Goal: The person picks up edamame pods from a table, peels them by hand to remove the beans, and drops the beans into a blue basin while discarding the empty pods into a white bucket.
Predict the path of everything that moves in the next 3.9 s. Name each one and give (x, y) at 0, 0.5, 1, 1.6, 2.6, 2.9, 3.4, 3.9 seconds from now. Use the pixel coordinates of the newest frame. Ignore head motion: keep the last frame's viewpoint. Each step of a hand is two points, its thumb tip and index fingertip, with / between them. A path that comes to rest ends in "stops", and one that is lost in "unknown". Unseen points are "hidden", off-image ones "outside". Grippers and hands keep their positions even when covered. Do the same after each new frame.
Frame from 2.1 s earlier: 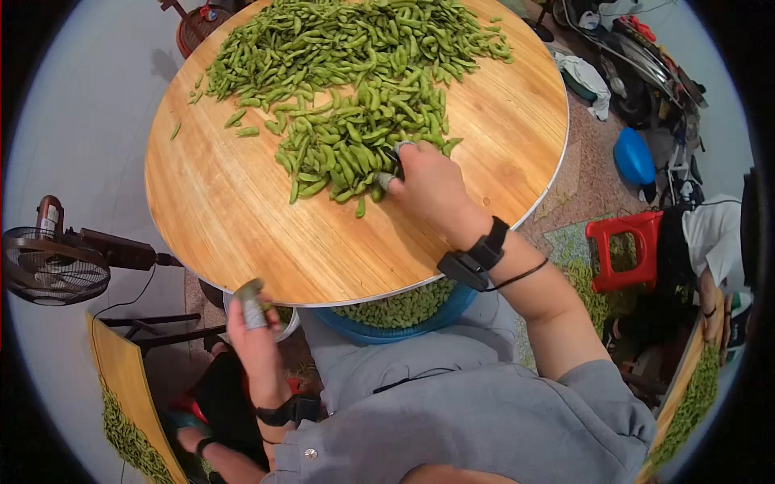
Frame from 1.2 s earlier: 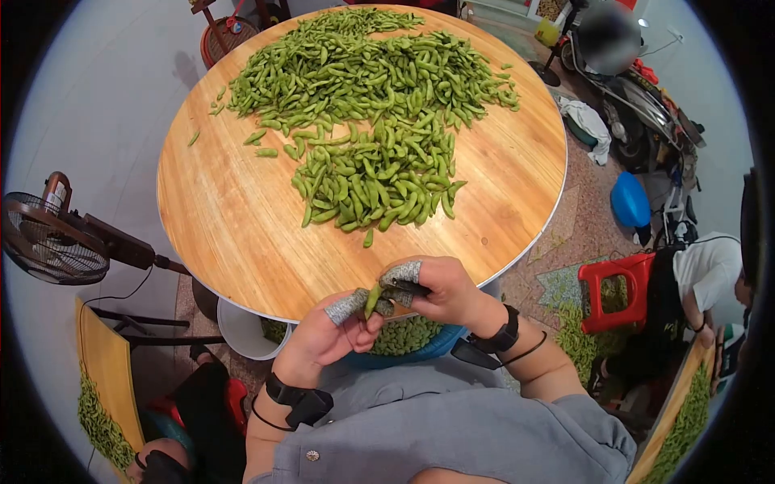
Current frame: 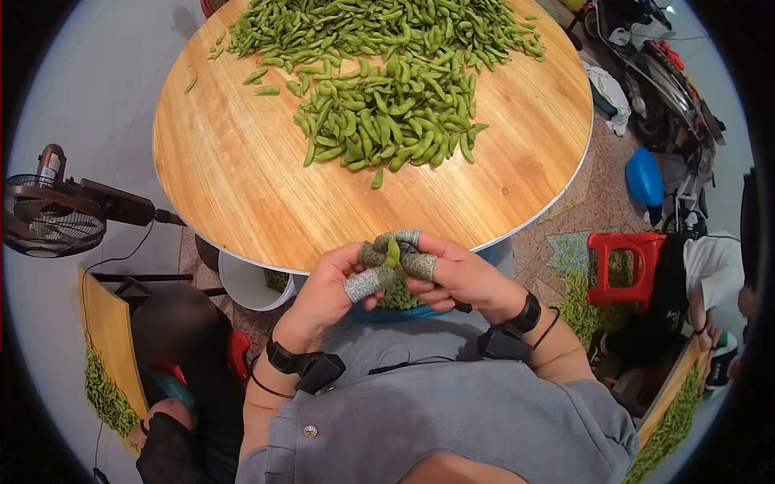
small black knife: (409, 250) (444, 258) (435, 253) (430, 253) (415, 270) (415, 279) (438, 260) (444, 243)
green edamame pod: (392, 253) (400, 257) (398, 264) (388, 274) (381, 282) (381, 301) (391, 291) (384, 261)
left hand: (385, 270)/(391, 265) (387, 274)/(398, 271) (400, 280)/(397, 267) (393, 271)/(399, 281) (365, 247)/(386, 290) (382, 257)/(390, 279) (384, 264)/(395, 276) (369, 256)/(375, 238)
right hand: (413, 265)/(381, 248) (427, 263)/(419, 247) (412, 255)/(408, 261) (409, 257)/(405, 266) (396, 281)/(401, 275) (393, 297)/(403, 286) (410, 280)/(410, 277) (419, 261)/(413, 266)

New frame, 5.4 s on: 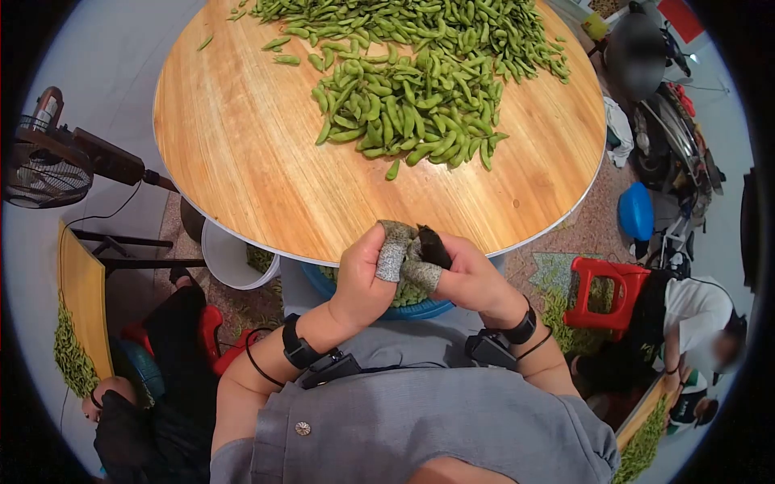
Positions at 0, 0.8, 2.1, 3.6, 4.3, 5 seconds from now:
small black knife: (432, 248) (461, 261) (428, 166) (433, 246) (413, 271) (434, 253)
green edamame pod: (394, 169) (394, 169) hidden (401, 226) (385, 265) (390, 239)
left hand: (402, 253)/(409, 240) (389, 280)/(402, 267) (292, 241)/(294, 222) (397, 247)/(403, 245) (370, 278)/(378, 282) (380, 243)/(398, 244)
right hand: (413, 269)/(401, 254) (431, 274)/(431, 255) (408, 176)/(417, 164) (435, 266)/(414, 232) (419, 288)/(386, 263) (434, 273)/(410, 243)

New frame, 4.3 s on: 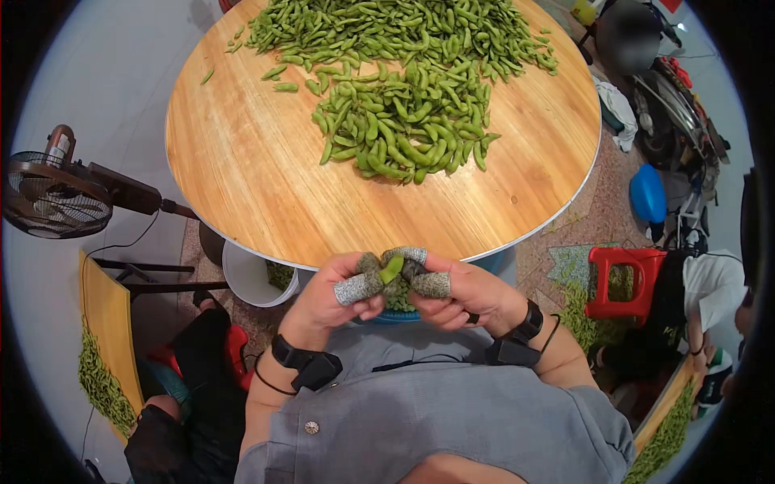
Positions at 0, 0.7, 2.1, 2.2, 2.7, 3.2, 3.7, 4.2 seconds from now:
small black knife: (413, 270) (433, 252) (392, 292) (389, 293) (394, 183) (412, 241) (412, 248) (416, 247)
green edamame pod: (391, 269) (406, 241) (260, 268) (235, 273) hidden hidden hidden hidden
green edamame pod: hidden hidden hidden hidden hidden (380, 219) (386, 236) (393, 247)
left hand: (375, 280)/(383, 283) (382, 247)/(398, 247) (258, 285)/(265, 276) (236, 291)/(238, 283) (278, 248)/(277, 233) (378, 241)/(386, 233) (381, 261)/(391, 251) (385, 273)/(383, 257)
right hand: (420, 285)/(388, 265) (434, 271)/(410, 246) (413, 296)/(394, 283) (409, 295)/(390, 280) (403, 189)/(398, 172) (406, 256)/(403, 231) (413, 270)/(389, 239) (419, 261)/(394, 240)

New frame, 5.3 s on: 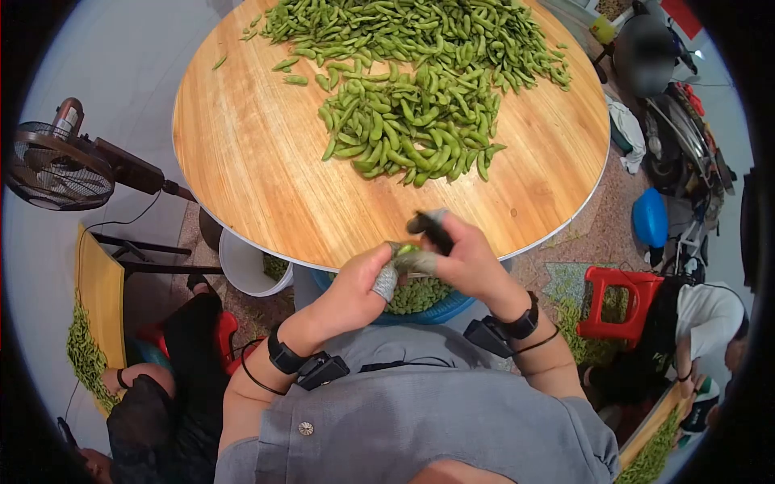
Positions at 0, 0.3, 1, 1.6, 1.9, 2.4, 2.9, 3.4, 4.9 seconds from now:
small black knife: (436, 235) (425, 244) (427, 235) (400, 252) (409, 290) (403, 275) (405, 267) (409, 248) (405, 255)
green edamame pod: (404, 252) (401, 279) (396, 264) (383, 261) (366, 250) (388, 258) (386, 263) (386, 253) hidden
left hand: (394, 274)/(408, 269) (394, 291)/(410, 286) (385, 256)/(391, 262) (370, 277)/(375, 270) (351, 274)/(356, 267) (367, 292)/(380, 282) (371, 295)/(384, 289) (361, 283)/(371, 270) (379, 273)/(379, 262)
right hand: (414, 250)/(413, 229) (410, 266)/(411, 258) (403, 261)/(399, 243) (399, 263)/(396, 239) (406, 301)/(395, 279) (393, 296)/(407, 279) (399, 289)/(411, 272) (392, 274)/(397, 249) (396, 276)/(397, 256)

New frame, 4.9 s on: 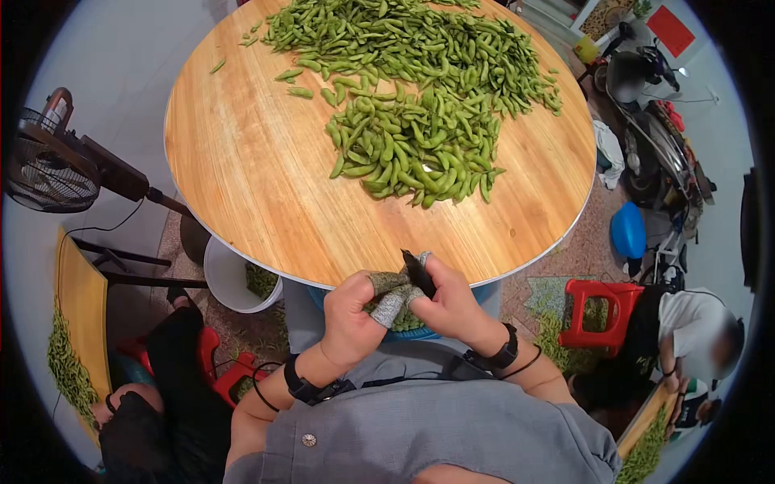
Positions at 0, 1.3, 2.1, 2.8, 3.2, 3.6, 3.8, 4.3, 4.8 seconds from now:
small black knife: (419, 275) (461, 212) (430, 285) (425, 277) (432, 282) (442, 285) (455, 273) (419, 306) (420, 299)
green edamame pod: hidden (424, 196) (397, 266) (401, 272) (404, 279) (414, 281) (421, 286) (403, 315) hidden
left hand: (397, 293)/(397, 282) (218, 275)/(214, 266) (392, 288)/(401, 281) (400, 293)/(400, 281) (401, 292)/(392, 283) (400, 292)/(416, 288) (404, 312)/(414, 299) (377, 331)/(390, 321) (403, 329)/(401, 321)
right hand: (410, 295)/(411, 276) (445, 219)/(446, 201) (431, 300)/(416, 267) (427, 292)/(405, 259) (432, 293)/(406, 272) (445, 299)/(421, 272) (433, 295)/(437, 255) (422, 323)/(426, 302) (408, 320)/(413, 307)

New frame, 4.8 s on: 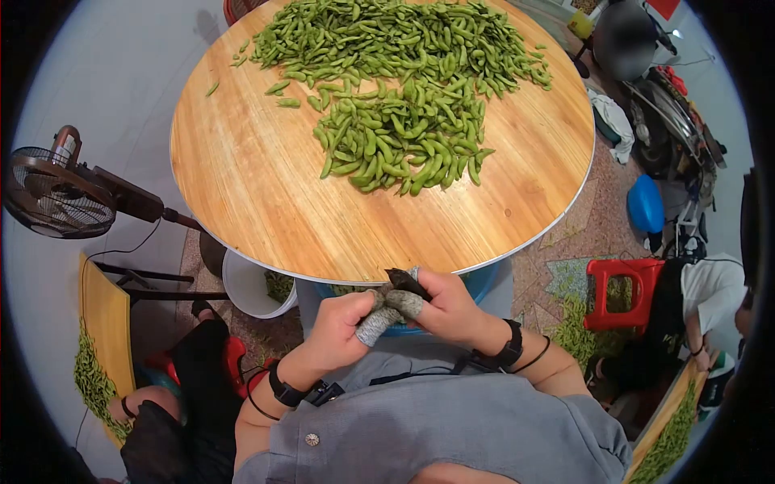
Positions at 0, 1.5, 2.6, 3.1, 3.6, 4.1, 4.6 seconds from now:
small black knife: (407, 284) (399, 240) (392, 264) (404, 271) (408, 273) (413, 277) (412, 278)
green edamame pod: hidden (371, 262) (366, 276) (374, 260) (383, 266) (390, 273) (393, 276)
left hand: (391, 315)/(390, 307) (359, 273)/(377, 280) (373, 295)/(370, 272) (367, 277)/(375, 265) (375, 282)/(377, 272) (388, 287)/(387, 283) (375, 293)/(375, 284)
right hand: (396, 305)/(401, 293) (380, 256)/(374, 247) (377, 274)/(377, 285) (401, 287)/(386, 250) (412, 289)/(384, 259) (417, 292)/(391, 271) (415, 296)/(391, 272)

